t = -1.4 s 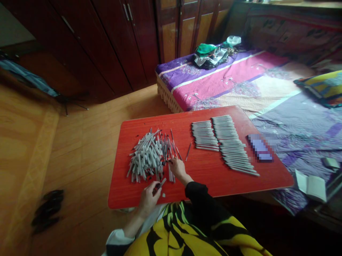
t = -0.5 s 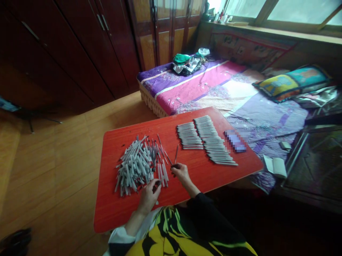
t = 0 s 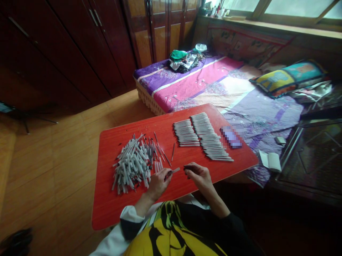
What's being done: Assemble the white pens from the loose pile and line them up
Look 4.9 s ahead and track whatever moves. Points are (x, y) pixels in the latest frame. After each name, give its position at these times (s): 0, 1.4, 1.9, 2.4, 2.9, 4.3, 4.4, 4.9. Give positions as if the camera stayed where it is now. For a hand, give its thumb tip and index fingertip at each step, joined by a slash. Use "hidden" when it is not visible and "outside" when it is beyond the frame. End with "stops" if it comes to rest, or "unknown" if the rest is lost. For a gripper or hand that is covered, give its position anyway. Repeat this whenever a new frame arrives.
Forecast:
white pen barrel with dark grip: (172, 173) (173, 178) (160, 179) (154, 179) (158, 180) (161, 191) (161, 192) (165, 191)
small dark pen tip: (185, 168) (182, 172) (167, 171) (160, 171) (164, 173) hidden hidden hidden
left hand: (172, 175)/(173, 173) (170, 182)/(173, 179) (157, 184)/(160, 180) (151, 186)/(154, 182) (154, 186)/(157, 183) (158, 199)/(161, 194) (158, 199)/(161, 194) (161, 198)/(165, 193)
right hand: (185, 170)/(184, 168) (181, 173)/(179, 174) (168, 172)/(165, 174) (162, 172)/(160, 171) (165, 173)/(166, 175) (166, 181)/(171, 185) (167, 182)/(169, 185) (170, 179)/(174, 185)

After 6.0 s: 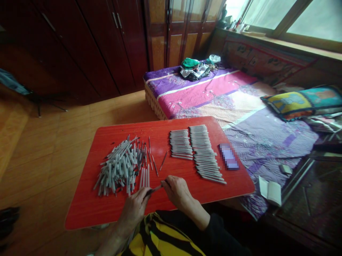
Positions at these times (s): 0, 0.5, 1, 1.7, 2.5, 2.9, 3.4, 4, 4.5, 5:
white pen barrel with dark grip: (153, 190) (151, 186) (149, 183) (118, 188) (104, 189) (102, 191) (101, 190) (100, 191) (121, 177) (151, 164)
left hand: (148, 195)/(153, 193) (147, 190)/(150, 188) (148, 188)/(150, 185) (125, 184)/(125, 181) (109, 187)/(110, 182) (108, 189)/(109, 185) (106, 189)/(107, 185) (106, 189)/(107, 188) (127, 176)/(126, 174) (157, 166)/(155, 164)
right hand: (163, 181)/(167, 188) (164, 171)/(165, 176) (161, 170)/(163, 161) (152, 178)/(151, 168) (145, 170)/(145, 169) (145, 167)/(147, 169) (145, 162)/(147, 163) (136, 155)/(135, 152) (141, 160)/(143, 157) (161, 164)/(162, 160)

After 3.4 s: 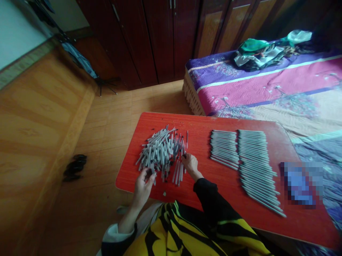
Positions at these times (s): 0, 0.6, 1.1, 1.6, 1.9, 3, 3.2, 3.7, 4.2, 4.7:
white pen barrel with dark grip: (150, 173) (149, 173) (166, 166) (196, 164) (216, 164) (256, 168) (260, 171) (272, 173) (273, 176) (259, 183)
translucent white pen cap: hidden hidden hidden (207, 165) (226, 169) (274, 168) (284, 167) (291, 171) (290, 174) (280, 181)
left hand: (155, 174)/(154, 170) (154, 173)/(153, 172) (172, 168)/(169, 165) (202, 167)/(198, 164) (223, 172)/(217, 167) (262, 174)/(255, 172) (263, 175)/(259, 174) (264, 177)/(265, 176) (270, 179)/(271, 178) (256, 188)/(258, 187)
right hand: (183, 157)/(184, 158) (175, 147)/(174, 144) (181, 154)/(182, 152) (207, 167)/(209, 163) (226, 174)/(227, 170) (277, 171)/(273, 170) (290, 167)/(284, 167) (294, 171)/(288, 170) (298, 174)/(289, 173) (285, 181)/(279, 178)

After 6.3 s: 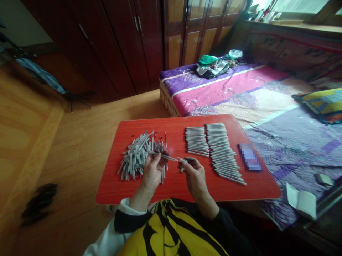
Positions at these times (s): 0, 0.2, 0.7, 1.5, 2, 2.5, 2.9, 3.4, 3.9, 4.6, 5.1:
white pen barrel with dark grip: (164, 156) (165, 156) (172, 158) (195, 160) (197, 155) stops
second white pen barrel: hidden hidden hidden hidden hidden (146, 179) (133, 182) (133, 180) (138, 177) (147, 172) hidden
thin pen refill: hidden hidden hidden hidden hidden (166, 159) (166, 159) (167, 158) (165, 157) (168, 163) (163, 173)
left hand: (162, 154)/(160, 151) (163, 152)/(160, 151) (174, 154)/(170, 153) (187, 168)/(181, 164) (173, 171)/(168, 168) (149, 176)/(148, 176) (134, 178)/(136, 182) (134, 176)/(136, 179) (141, 175)/(142, 177) (151, 171)/(150, 172) unknown
right hand: (182, 162)/(185, 160) (180, 161)/(182, 159) (187, 164)/(184, 163) (207, 162)/(205, 161) (210, 157)/(206, 157) (183, 164)/(184, 164) (161, 173)/(164, 173) (165, 166)/(169, 164) (167, 165)/(168, 164) (168, 167)/(169, 168) (163, 175)/(163, 173)

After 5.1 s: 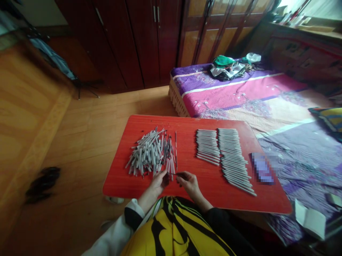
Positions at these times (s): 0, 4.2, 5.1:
thin pen refill: (174, 174) (165, 171) hidden
right hand: (177, 177)/(175, 175) (165, 172)/(162, 170) (169, 173)/(168, 176)

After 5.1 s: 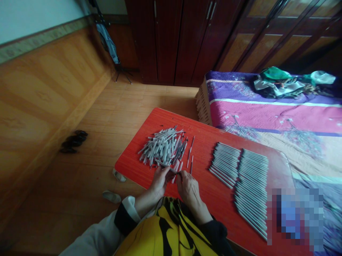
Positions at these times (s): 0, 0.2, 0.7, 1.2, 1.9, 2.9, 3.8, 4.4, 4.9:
second white pen barrel: (170, 170) (170, 169) (169, 170) (168, 171) (168, 172) (162, 168) (163, 171) (172, 173) (176, 179)
left hand: (171, 167)/(170, 167) (171, 167)/(169, 167) (170, 167)/(168, 167) (169, 168)/(167, 168) (169, 168)/(168, 168) (163, 166)/(163, 166) (165, 173)/(165, 173) (172, 176)/(173, 173) (175, 182)/(177, 180)
right hand: (179, 175)/(178, 178) (180, 172)/(177, 181) (178, 174)/(178, 179) (177, 175)/(176, 181) (177, 176)/(176, 181) (172, 168)/(169, 176) (175, 159)/(175, 158) (188, 168)/(185, 169) (190, 175)/(187, 176)

